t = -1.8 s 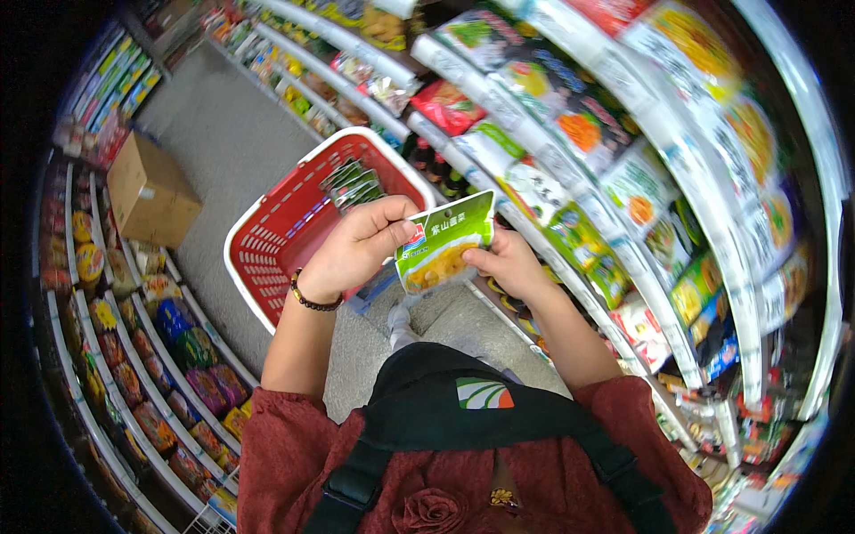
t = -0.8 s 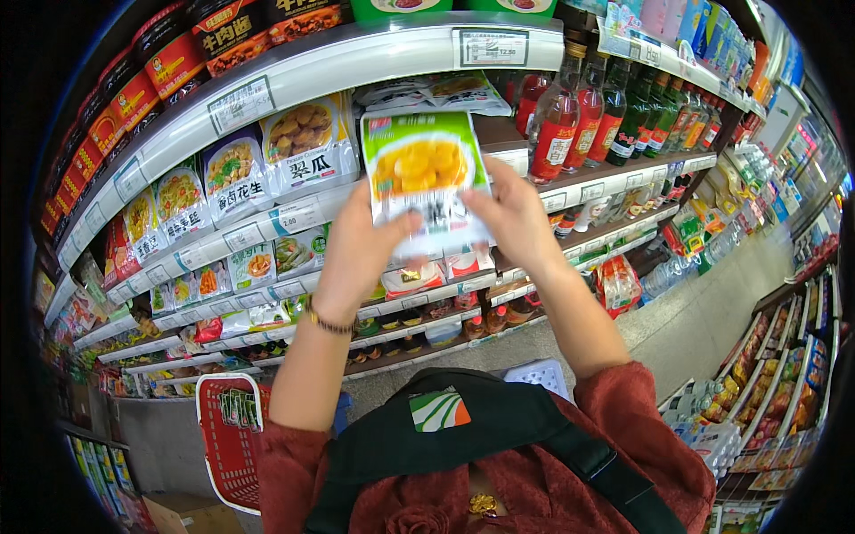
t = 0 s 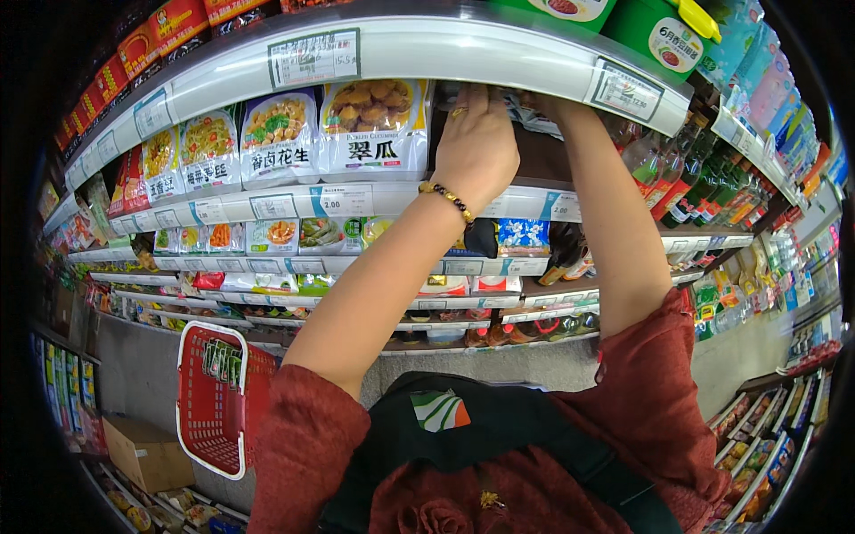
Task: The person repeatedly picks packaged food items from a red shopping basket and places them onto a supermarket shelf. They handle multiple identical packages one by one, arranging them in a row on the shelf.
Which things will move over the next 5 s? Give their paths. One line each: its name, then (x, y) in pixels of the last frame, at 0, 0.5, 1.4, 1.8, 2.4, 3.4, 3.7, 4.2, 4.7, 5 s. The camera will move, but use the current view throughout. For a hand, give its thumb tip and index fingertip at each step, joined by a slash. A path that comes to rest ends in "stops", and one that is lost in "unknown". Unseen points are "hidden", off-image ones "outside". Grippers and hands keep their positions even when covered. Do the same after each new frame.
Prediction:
green and white pickled lettuce pouch: hidden hidden (235, 377) (253, 373) (257, 375) (253, 316) (433, 277) (529, 115) hidden hidden
left hand: (502, 130)/(489, 85) (519, 123)/(489, 79) (234, 394)/(234, 392) (261, 387)/(261, 388) (264, 393)/(265, 392) (237, 345)/(229, 315) (417, 336)/(408, 301) (514, 123)/(508, 108) (499, 86)/(493, 74) (517, 115)/(495, 68)
right hand: (515, 61)/(513, 60) (513, 57)/(520, 30) (242, 366)/(243, 364) (252, 364)/(257, 364) (258, 355)/(263, 356) (289, 314)/(287, 305) (469, 343)/(459, 321) (569, 150)/(573, 114) (534, 53)/(524, 49) (523, 45)/(515, 42)

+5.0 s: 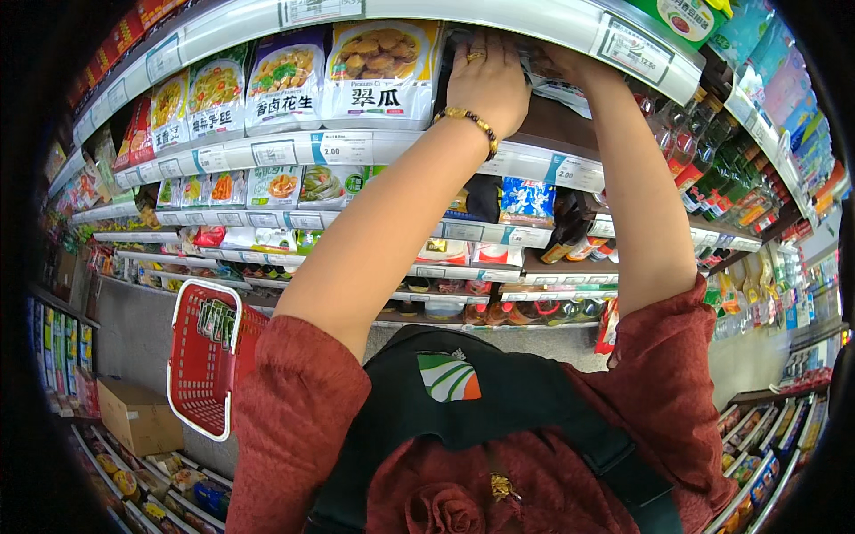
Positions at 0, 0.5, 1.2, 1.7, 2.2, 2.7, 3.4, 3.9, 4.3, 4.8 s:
green and white pickled lettuce pouch: hidden hidden hidden (211, 340) (233, 334) (203, 328) (289, 286) (480, 175) (520, 58) hidden
left hand: (526, 80)/(505, 33) (531, 80)/(500, 34) (471, 254)/(475, 218) (229, 350)/(229, 347) (250, 352)/(253, 352) (216, 344)/(217, 343) (271, 290)/(285, 279) (447, 200)/(443, 167) (513, 62)/(510, 53) (546, 60)/(541, 51)
right hand: (537, 16)/(529, 13) (515, 3)/outside (485, 151)/(473, 133) (268, 320)/(269, 317) (242, 325)/(246, 327) (226, 327)/(228, 327) (334, 281)/(336, 248) (510, 190)/(523, 157) (556, 59)/(559, 58) outside

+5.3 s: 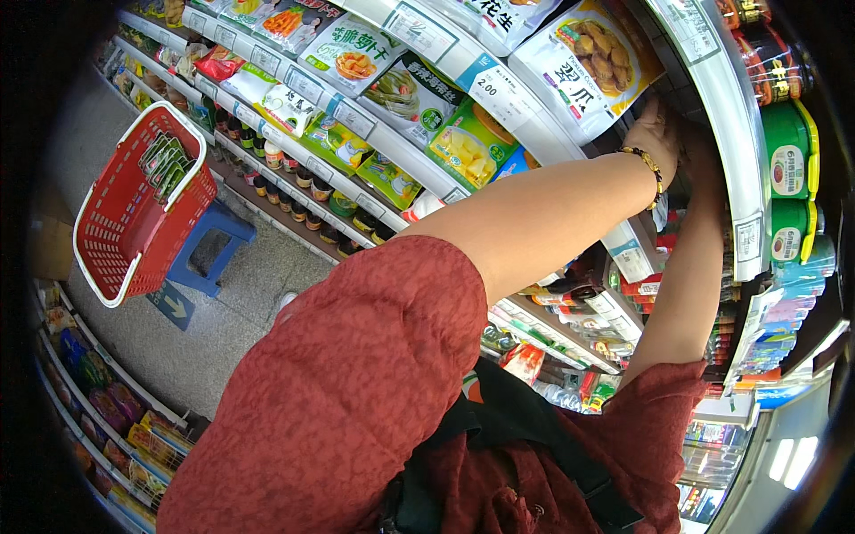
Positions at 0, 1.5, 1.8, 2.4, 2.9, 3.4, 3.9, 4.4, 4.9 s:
green and white pickled lettuce pouch: hidden (169, 195) (169, 195) (170, 185) (142, 164) (499, 252) (614, 247) (664, 187) hidden
left hand: (670, 153)/(679, 126) (165, 237)/(168, 234) (160, 217)/(160, 216) (167, 201)/(170, 204) (118, 155)/(127, 155) (431, 284)/(441, 270) (589, 307)/(610, 233) (658, 207)/(667, 195) (680, 205)/(684, 183)
right hand: (689, 105)/(690, 98) (305, 265)/(299, 264) (209, 204)/(212, 202) (182, 179)/(186, 173) (182, 160)/(192, 142) (527, 266)/(528, 252) (631, 282)/(649, 263) (689, 214)/(691, 196) (730, 143)/(721, 129)

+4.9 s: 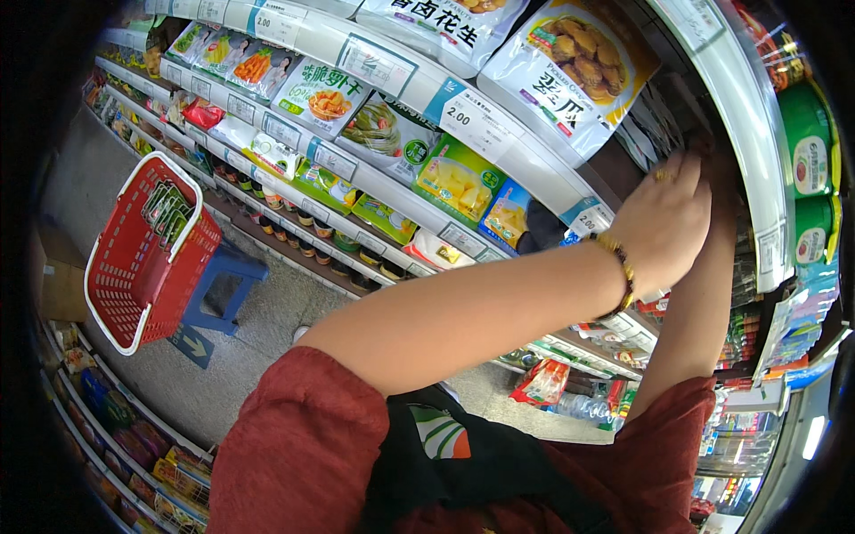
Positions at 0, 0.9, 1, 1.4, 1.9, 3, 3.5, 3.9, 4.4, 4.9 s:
green and white pickled lettuce pouch: hidden hidden hidden hidden (160, 236) (145, 204) (391, 261) (669, 220) (662, 142) (650, 135)
left hand: (697, 223)/(700, 196) (670, 184)/(665, 136) (666, 174)/(660, 126) (574, 341)/(584, 316) (162, 255)/(161, 252) (127, 205)/(123, 208) (308, 284)/(344, 212) (615, 203)/(619, 184) (639, 225)/(654, 184) (642, 245)/(627, 192)
right hand: (743, 139)/(733, 125) (676, 89)/(680, 71) (665, 80)/(668, 63) (694, 208)/(688, 178) (261, 267)/(262, 263) (169, 199)/(170, 191) (465, 288)/(452, 296) (688, 248)/(675, 243) (683, 157)/(680, 147) (673, 147)/(672, 145)

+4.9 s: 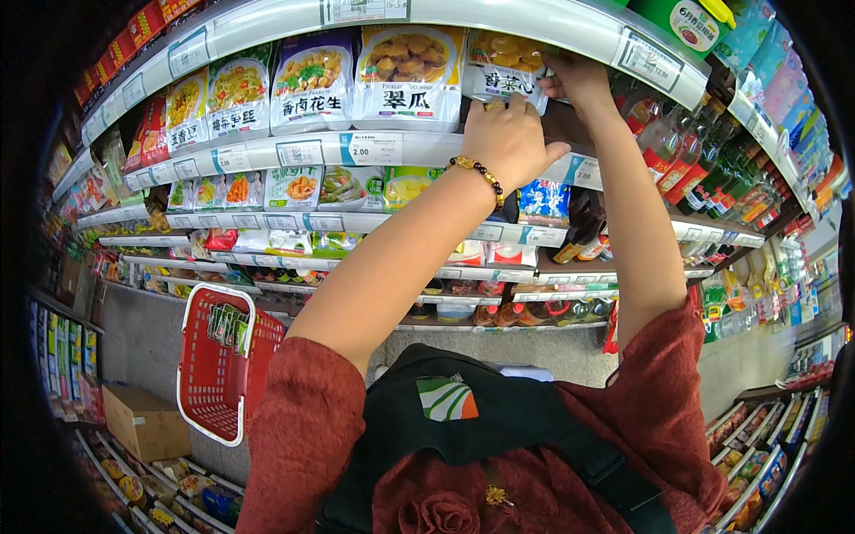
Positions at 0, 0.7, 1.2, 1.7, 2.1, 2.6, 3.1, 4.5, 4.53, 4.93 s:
green and white pickled lettuce pouch: hidden hidden (234, 343) (261, 338) (223, 335) (208, 297) (411, 246) (506, 78) (503, 78) (512, 78)
left hand: (560, 148)/(524, 117) (393, 297)/(390, 275) (236, 367)/(236, 365) (261, 352)/(261, 354) (220, 349)/(219, 346) (217, 328)/(207, 303) (394, 304)/(376, 244) (545, 147)/(532, 111) (544, 147)/(536, 111) (331, 319)/(329, 306)
right hand: (544, 55)/(548, 53) (464, 207)/(466, 205) (277, 330)/(278, 327) (267, 328)/(268, 321) (233, 324)/(236, 321) (231, 289)/(238, 299) (469, 245)/(465, 252) (542, 68)/(559, 60) (542, 68)/(558, 61) (349, 276)/(348, 271)

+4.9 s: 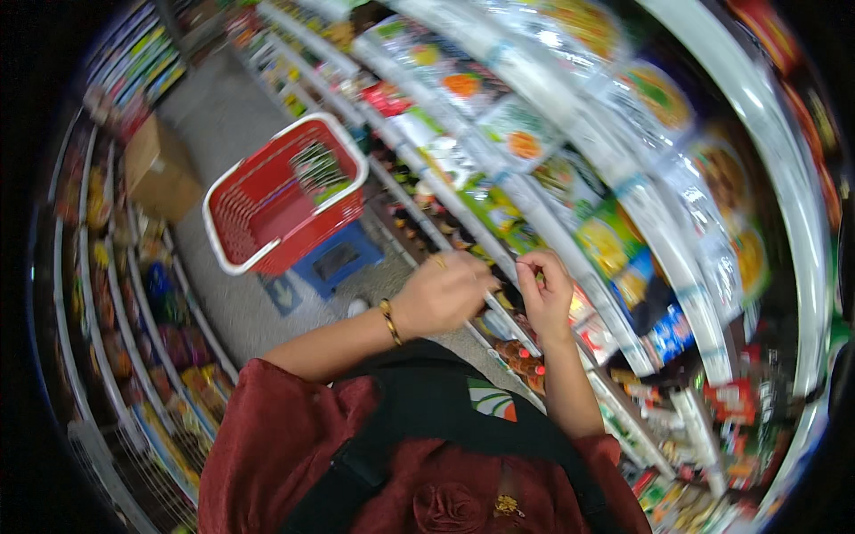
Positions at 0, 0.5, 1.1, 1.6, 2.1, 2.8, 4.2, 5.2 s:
green and white pickled lettuce pouch: hidden (322, 192) (330, 190) (336, 172) (613, 368) (723, 349) (746, 257) (750, 274)
left hand: (472, 288)/(487, 280) (314, 206)/(315, 205) (323, 201)/(322, 201) (307, 146)/(313, 145) (619, 293)/(627, 297) (754, 308)/(755, 292) (706, 322)/(734, 288) (691, 344)/(724, 317)
right hand: (518, 267)/(522, 263) (339, 185)/(342, 187) (349, 185)/(353, 186) (363, 210)/(378, 204) (588, 409)/(581, 405) (729, 350)/(721, 353) (756, 258)/(766, 248) (742, 319)/(763, 314)

